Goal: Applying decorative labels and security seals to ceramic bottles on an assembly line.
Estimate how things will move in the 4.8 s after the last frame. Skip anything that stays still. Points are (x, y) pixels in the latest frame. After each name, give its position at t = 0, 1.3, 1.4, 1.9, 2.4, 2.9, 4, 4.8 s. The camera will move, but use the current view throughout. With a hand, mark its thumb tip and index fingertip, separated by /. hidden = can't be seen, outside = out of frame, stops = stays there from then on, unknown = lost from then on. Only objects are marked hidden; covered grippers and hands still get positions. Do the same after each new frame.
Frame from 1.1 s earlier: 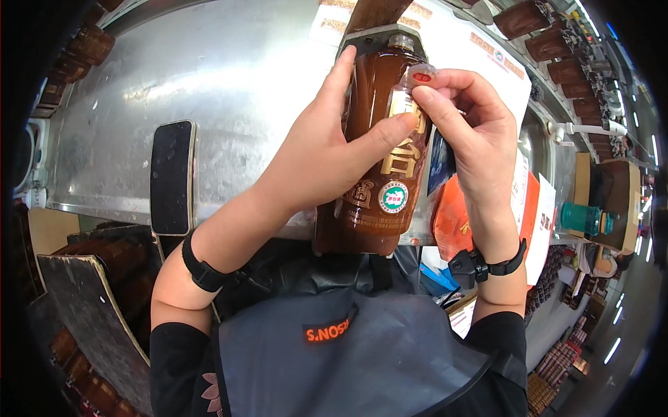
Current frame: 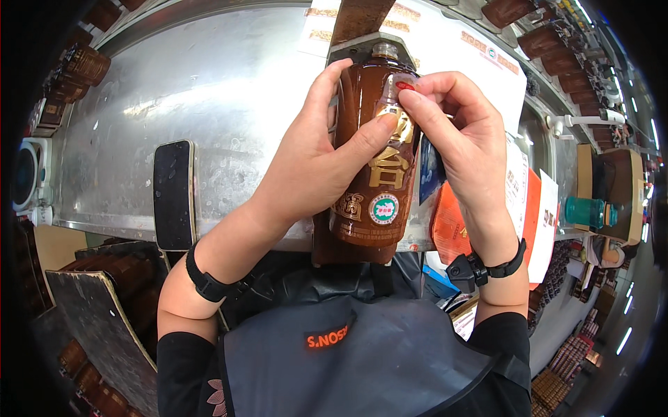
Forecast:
blue squeegee card: (430, 170) (432, 167) (431, 168) (434, 168) (433, 167) (464, 85) (479, 109) (428, 219)
left hand: (393, 121)/(355, 69) (382, 81)/(372, 61) (381, 78)/(371, 61) (389, 80)/(379, 65) (383, 88)/(380, 66) (383, 105)/(362, 69) (360, 142)/(342, 84) (379, 179)/(340, 98)
right hand: (407, 101)/(409, 94) (402, 101)/(400, 75) (398, 103)/(399, 77) (403, 99)/(399, 77) (402, 102)/(399, 76) (477, 58)/(458, 45) (470, 102)/(472, 87) (408, 170)/(400, 135)

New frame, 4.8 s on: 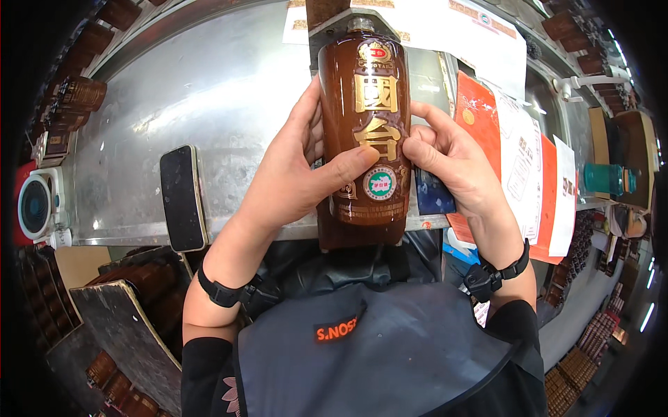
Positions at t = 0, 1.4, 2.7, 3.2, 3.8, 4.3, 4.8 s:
blue squeegee card: (433, 192) (435, 172) (436, 181) (466, 119) (408, 80) (402, 140) (388, 189)
left hand: (373, 154)/(327, 81) (372, 134)/(342, 79) (372, 128)/(354, 77) (380, 171)/(337, 78) (381, 234)/(322, 77) (381, 230)/(323, 77) (377, 240)/(328, 85)
right hand: (403, 142)/(394, 109) (411, 111)/(386, 111) (401, 124)/(391, 102) (471, 79)/(447, 62) (405, 104)/(389, 75) (409, 149)/(381, 130) (409, 185)/(383, 166)

